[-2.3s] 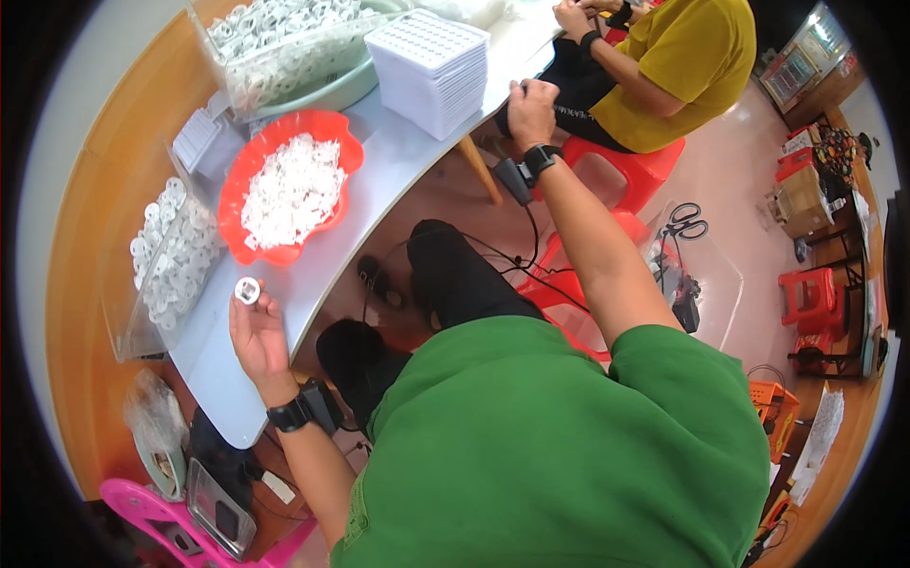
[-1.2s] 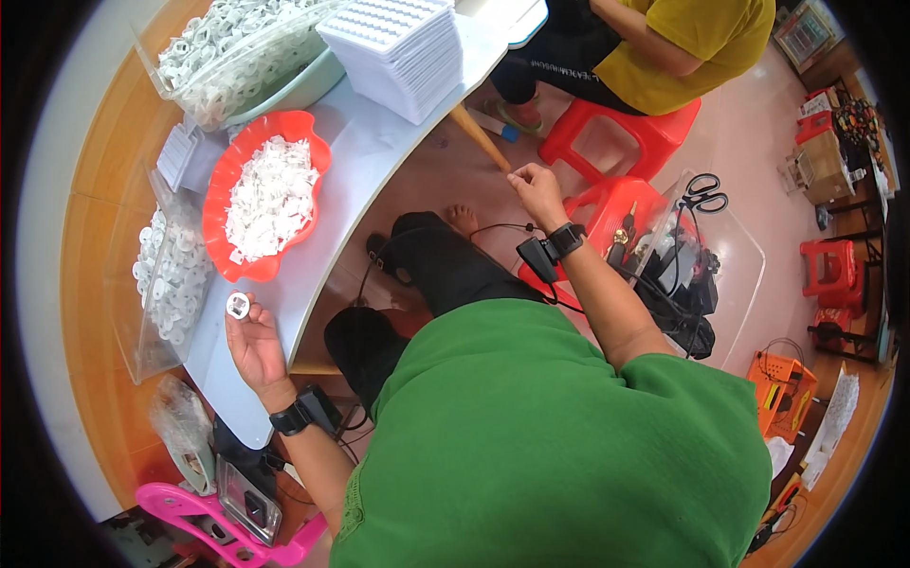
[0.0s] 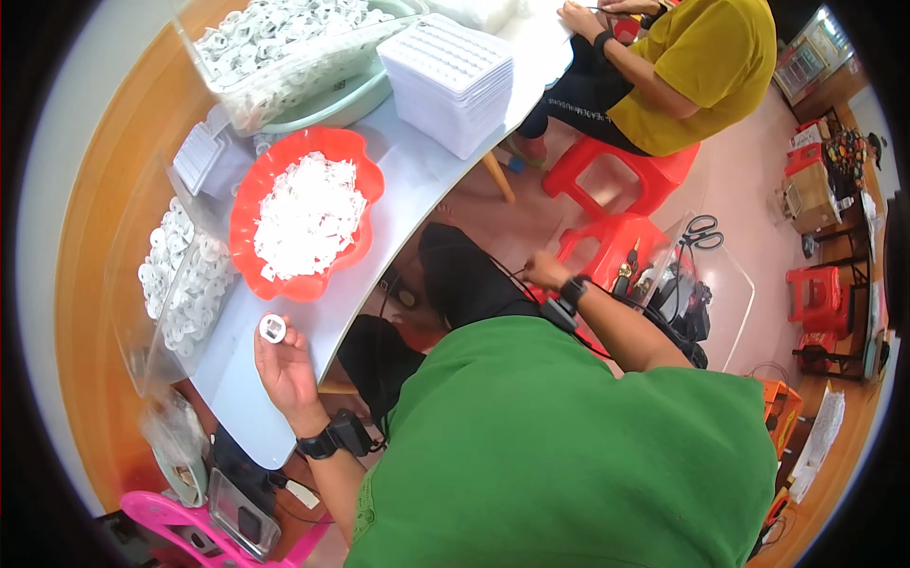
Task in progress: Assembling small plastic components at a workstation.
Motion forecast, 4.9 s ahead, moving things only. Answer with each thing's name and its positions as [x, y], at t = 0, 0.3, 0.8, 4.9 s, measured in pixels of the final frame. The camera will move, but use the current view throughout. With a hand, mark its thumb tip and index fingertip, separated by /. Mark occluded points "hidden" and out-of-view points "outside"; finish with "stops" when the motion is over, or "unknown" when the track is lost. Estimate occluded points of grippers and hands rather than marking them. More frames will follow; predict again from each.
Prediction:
left hand: [263, 337]/[268, 313] [259, 339]/[266, 315] [254, 332]/[262, 313] [278, 338]/[286, 319]
right hand: [522, 278]/[528, 274] [546, 332]/[550, 335] [553, 360]/[551, 342] unknown

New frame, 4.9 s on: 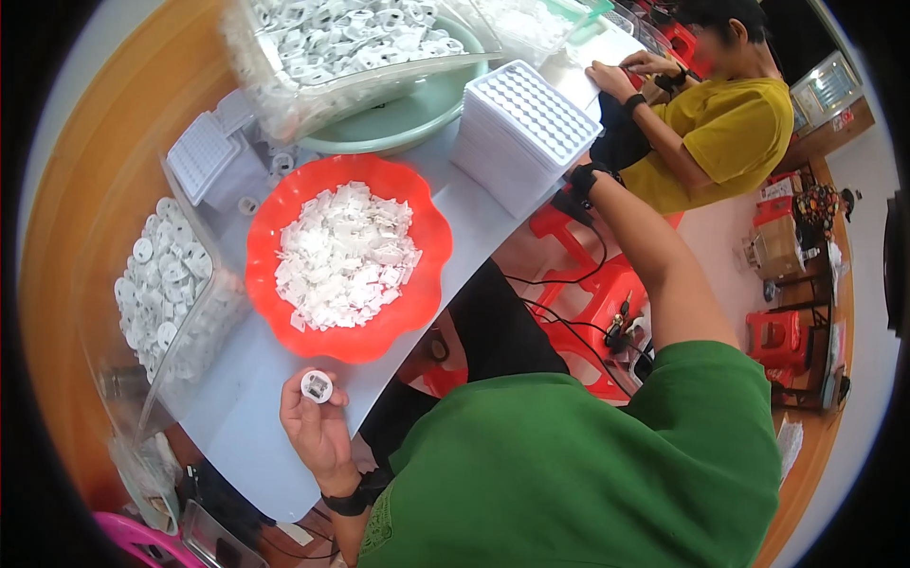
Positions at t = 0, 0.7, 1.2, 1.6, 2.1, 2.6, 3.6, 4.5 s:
round white plastic housing: [316, 386] [295, 381] [300, 375] [303, 377] [302, 375] [304, 371] [307, 362] [313, 367]
left hand: [307, 396]/[311, 371] [287, 393]/[286, 362] [288, 391]/[293, 362] [290, 392]/[296, 361] [289, 390]/[295, 361] [292, 385]/[299, 361] [296, 378]/[300, 352] [302, 381]/[304, 358]

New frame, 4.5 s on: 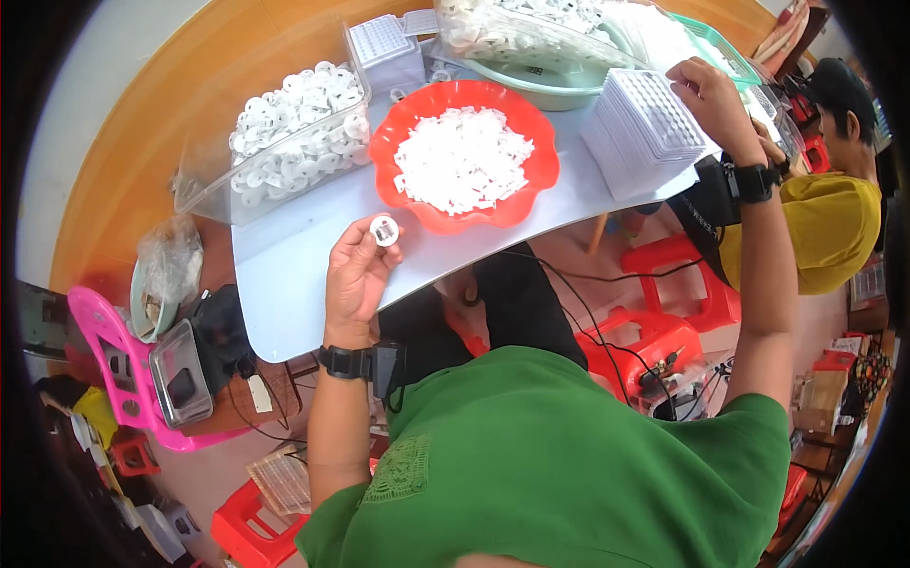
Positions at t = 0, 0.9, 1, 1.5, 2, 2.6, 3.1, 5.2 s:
round white plastic housing: [384, 230] [370, 236] [369, 233] [380, 244] [497, 323] [499, 299] [495, 268] [383, 292]
small silver button battery: hidden [636, 70] [637, 70] [607, 145] [512, 324] [505, 299] [498, 268] hidden
left hand: [369, 235]/[381, 220] [355, 239]/[370, 223] [355, 236]/[369, 220] [365, 250]/[380, 222] [476, 338]/[494, 298] [486, 304]/[499, 281] [478, 267]/[497, 252] [366, 292]/[384, 282]
right hand: [676, 84]/[674, 78] [644, 68]/[646, 67] [642, 67]/[649, 70] [725, 90]/[720, 82] [522, 326]/[539, 322] [517, 307]/[532, 305] [509, 263]/[518, 260] [378, 88]/[378, 80]

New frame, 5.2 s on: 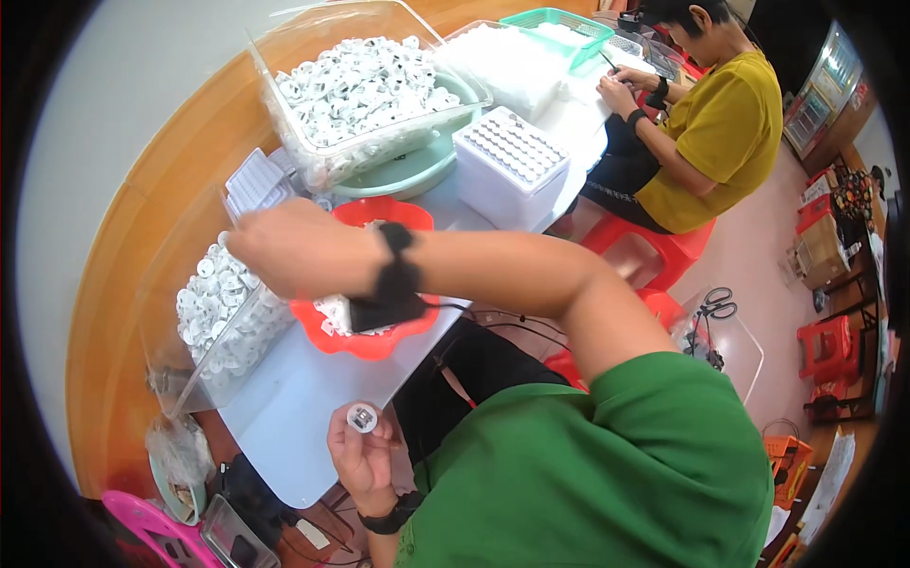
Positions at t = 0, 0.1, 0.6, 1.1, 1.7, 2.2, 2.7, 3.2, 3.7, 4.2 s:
round white plastic housing: [361, 417] [367, 409] [398, 385] [419, 371] [422, 368] [445, 379] [444, 393] stops
small silver button battery: hidden hidden hidden [509, 113] [494, 218] [470, 362] [446, 391] [454, 395] stops
left hand: [347, 425]/[359, 409] [352, 414]/[365, 400] [382, 393]/[394, 373] [400, 380]/[412, 358] [404, 376]/[419, 353] [424, 389]/[439, 362] [434, 403]/[440, 378] [444, 398]/[451, 378] [443, 392]/[449, 375] [437, 400]/[448, 379]
right hand: [273, 259]/[270, 252] [349, 291]/[354, 279] [581, 152]/[576, 146] [517, 110]/[514, 108] [521, 94]/[521, 91] [490, 353]/[487, 349] [467, 397]/[473, 389] [472, 391]/[474, 383] [467, 385]/[467, 380] [465, 380]/[465, 366]

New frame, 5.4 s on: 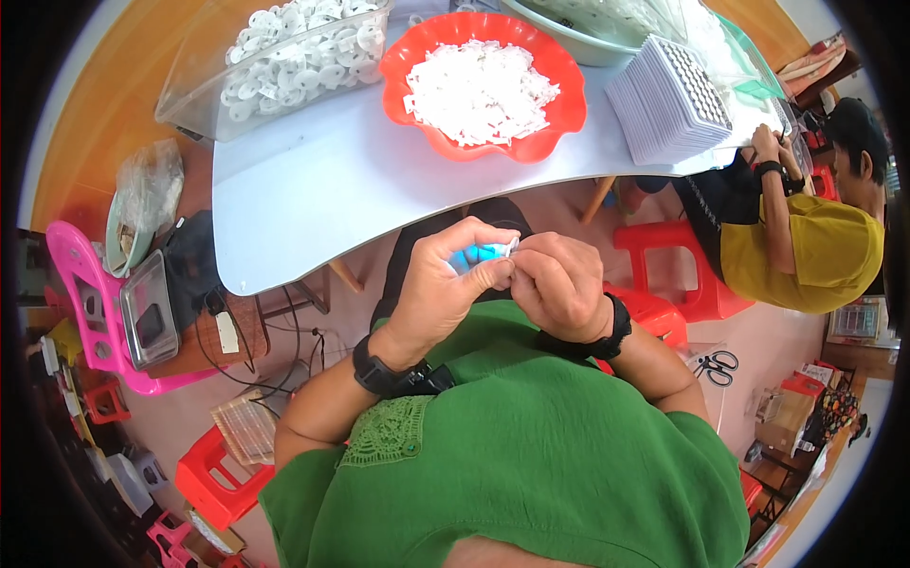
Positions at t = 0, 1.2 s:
round white plastic housing: [499, 251] [448, 216]
left hand: [513, 265]/[517, 240] [426, 209]/[452, 200]
right hand: [517, 263]/[524, 258] [527, 103]/[527, 108]

